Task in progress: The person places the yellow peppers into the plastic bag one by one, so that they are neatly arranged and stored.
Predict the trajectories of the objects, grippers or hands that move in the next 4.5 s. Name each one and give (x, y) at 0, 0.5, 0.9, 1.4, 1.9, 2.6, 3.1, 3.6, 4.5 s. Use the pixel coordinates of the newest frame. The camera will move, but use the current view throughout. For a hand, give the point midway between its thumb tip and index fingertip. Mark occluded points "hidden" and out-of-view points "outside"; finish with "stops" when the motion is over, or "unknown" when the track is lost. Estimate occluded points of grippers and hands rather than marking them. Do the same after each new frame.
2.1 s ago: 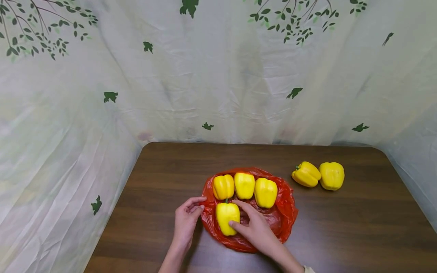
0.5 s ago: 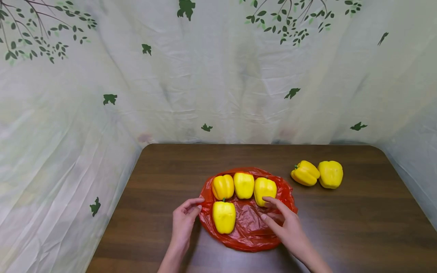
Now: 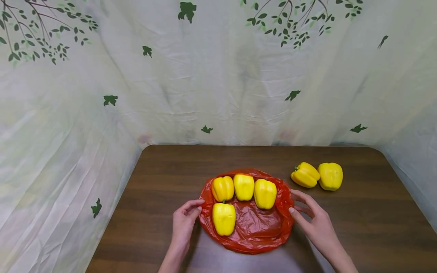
yellow bell pepper: (330, 176) (330, 176) (330, 176) (330, 176) (329, 175) (334, 177) (339, 183) (331, 189) (301, 201)
right hand: (282, 199) (314, 190) (329, 180) (332, 170) (329, 170) (335, 175) (342, 180) (333, 185) (302, 197)

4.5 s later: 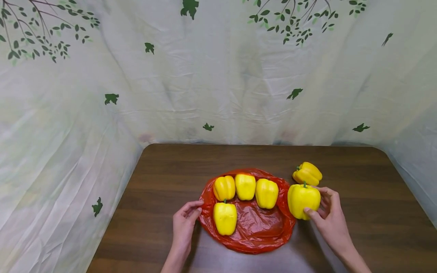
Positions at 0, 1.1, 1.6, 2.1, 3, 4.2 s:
yellow bell pepper: (303, 201) (255, 217) (248, 215) (245, 218) stops
right hand: (304, 197) (251, 214) (243, 211) (241, 212) (275, 205) (306, 174)

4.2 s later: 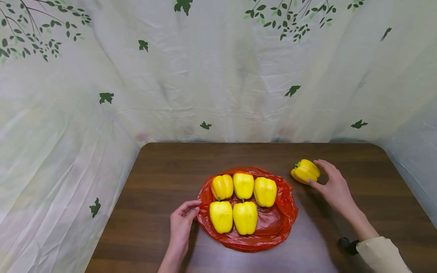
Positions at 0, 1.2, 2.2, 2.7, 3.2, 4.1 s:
yellow bell pepper: (305, 171) (312, 182) (300, 203) (279, 216) (273, 221) (269, 216)
right hand: (304, 171) (307, 180) (295, 197) (275, 209) (268, 215) (267, 214)

